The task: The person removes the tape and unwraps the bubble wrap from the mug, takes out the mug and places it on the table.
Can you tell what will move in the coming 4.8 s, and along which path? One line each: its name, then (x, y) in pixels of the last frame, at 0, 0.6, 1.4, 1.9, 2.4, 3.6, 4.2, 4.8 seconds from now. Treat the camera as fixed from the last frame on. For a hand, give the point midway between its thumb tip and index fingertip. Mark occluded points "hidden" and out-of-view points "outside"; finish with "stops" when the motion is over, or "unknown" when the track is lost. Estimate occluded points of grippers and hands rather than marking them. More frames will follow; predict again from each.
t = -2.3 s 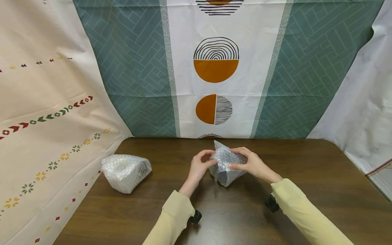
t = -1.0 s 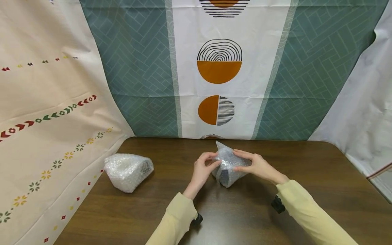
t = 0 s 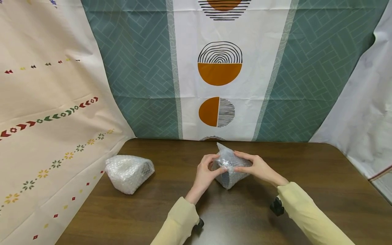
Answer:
clear bubble wrap sheet: (230, 167) (230, 168) (233, 167) (235, 167) (238, 165) stops
right hand: (234, 160) (234, 160) (240, 153) (248, 148) (260, 147) (263, 152) (268, 151) (265, 150)

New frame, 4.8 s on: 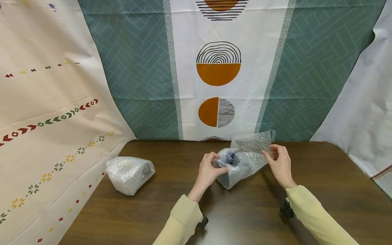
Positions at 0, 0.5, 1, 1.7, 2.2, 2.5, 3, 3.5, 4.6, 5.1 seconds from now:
left hand: (223, 164) (223, 163) (223, 164) (223, 164) (223, 163) (223, 163) (220, 161) (220, 160) (211, 150) (203, 147)
right hand: (265, 150) (253, 153) (242, 157) (236, 162) stops

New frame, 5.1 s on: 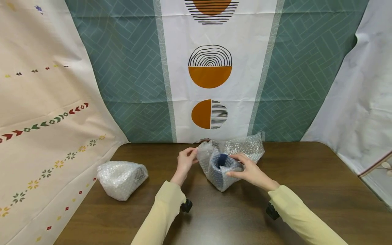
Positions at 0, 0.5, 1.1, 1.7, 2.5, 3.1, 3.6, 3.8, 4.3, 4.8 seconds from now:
left hand: (196, 150) (190, 151) (192, 152) (192, 154) (192, 156) (203, 152) (213, 158) (214, 160) stops

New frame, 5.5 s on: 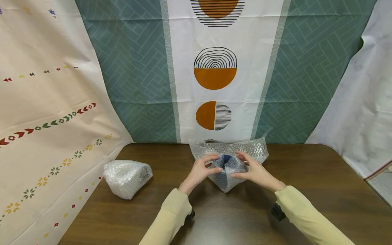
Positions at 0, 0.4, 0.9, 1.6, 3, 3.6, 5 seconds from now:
clear bubble wrap sheet: (228, 165) (228, 164) (229, 165) (232, 170) (236, 176) (237, 176) hidden
right hand: (232, 164) (235, 166) (245, 166) (255, 177) (267, 204) (266, 203) (259, 174)

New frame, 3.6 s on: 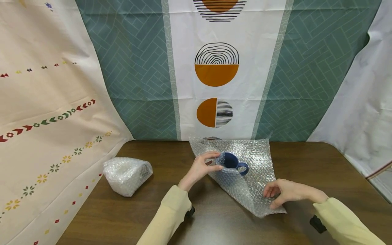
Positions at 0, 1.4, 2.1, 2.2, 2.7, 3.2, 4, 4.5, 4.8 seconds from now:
right hand: (267, 201) (260, 172) (245, 160) (243, 159) (234, 158) (232, 159) stops

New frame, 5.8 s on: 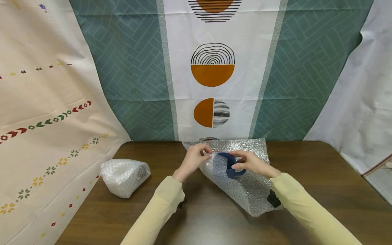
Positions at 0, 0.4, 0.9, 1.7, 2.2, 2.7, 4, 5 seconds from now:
clear bubble wrap sheet: (233, 175) (232, 175) (228, 175) (226, 176) stops
left hand: (210, 155) (204, 157) (194, 168) (186, 181) (184, 190) (185, 192) (192, 183) (190, 189)

